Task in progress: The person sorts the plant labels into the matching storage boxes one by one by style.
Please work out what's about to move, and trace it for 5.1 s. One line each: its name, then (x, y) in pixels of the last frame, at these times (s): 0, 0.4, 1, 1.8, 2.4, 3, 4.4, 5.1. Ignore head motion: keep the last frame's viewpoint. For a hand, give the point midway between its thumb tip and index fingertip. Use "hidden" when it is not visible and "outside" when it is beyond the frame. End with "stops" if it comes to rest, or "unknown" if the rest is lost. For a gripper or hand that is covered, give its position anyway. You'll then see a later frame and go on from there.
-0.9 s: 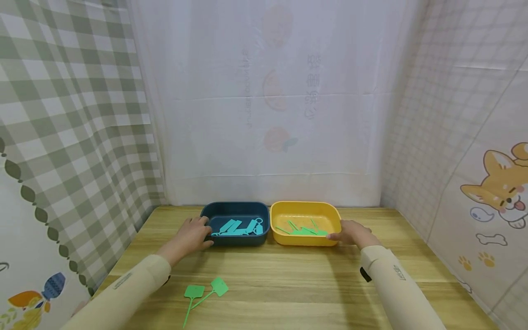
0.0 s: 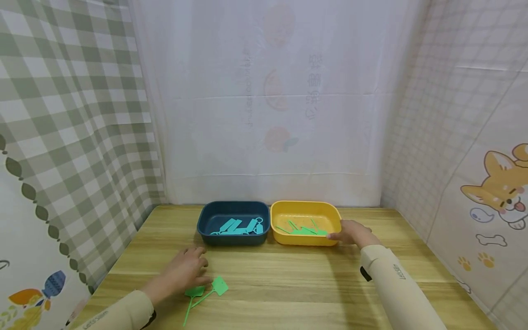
green plant label: (219, 287) (219, 287) (224, 285) (227, 286) (229, 289) (237, 280) (274, 225) (290, 222)
left hand: (210, 278) (215, 295) (221, 294) (215, 296) (207, 295) (216, 283) (257, 229) (277, 225)

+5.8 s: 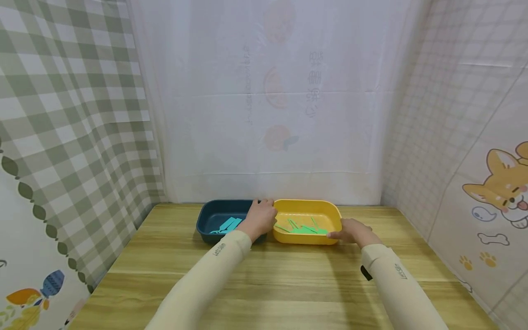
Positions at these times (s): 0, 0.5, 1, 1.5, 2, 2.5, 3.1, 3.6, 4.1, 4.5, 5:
green plant label: (193, 292) (193, 292) (193, 292) (193, 292) (193, 292) (194, 291) (203, 284) (203, 283) (210, 278) (225, 266) (251, 245)
left hand: (280, 221) (270, 224) (259, 234) (232, 250) (203, 272) (191, 297) (196, 292) (190, 292) (198, 287) (211, 273) (238, 250)

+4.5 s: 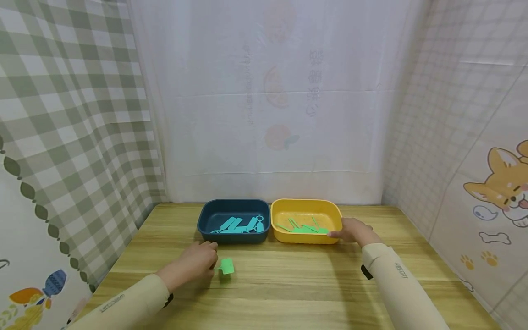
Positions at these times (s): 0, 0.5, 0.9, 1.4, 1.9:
green plant label: (226, 266) (252, 245) (268, 229) (281, 219) hidden
left hand: (212, 272) (239, 250) (257, 234) (274, 225) (290, 217)

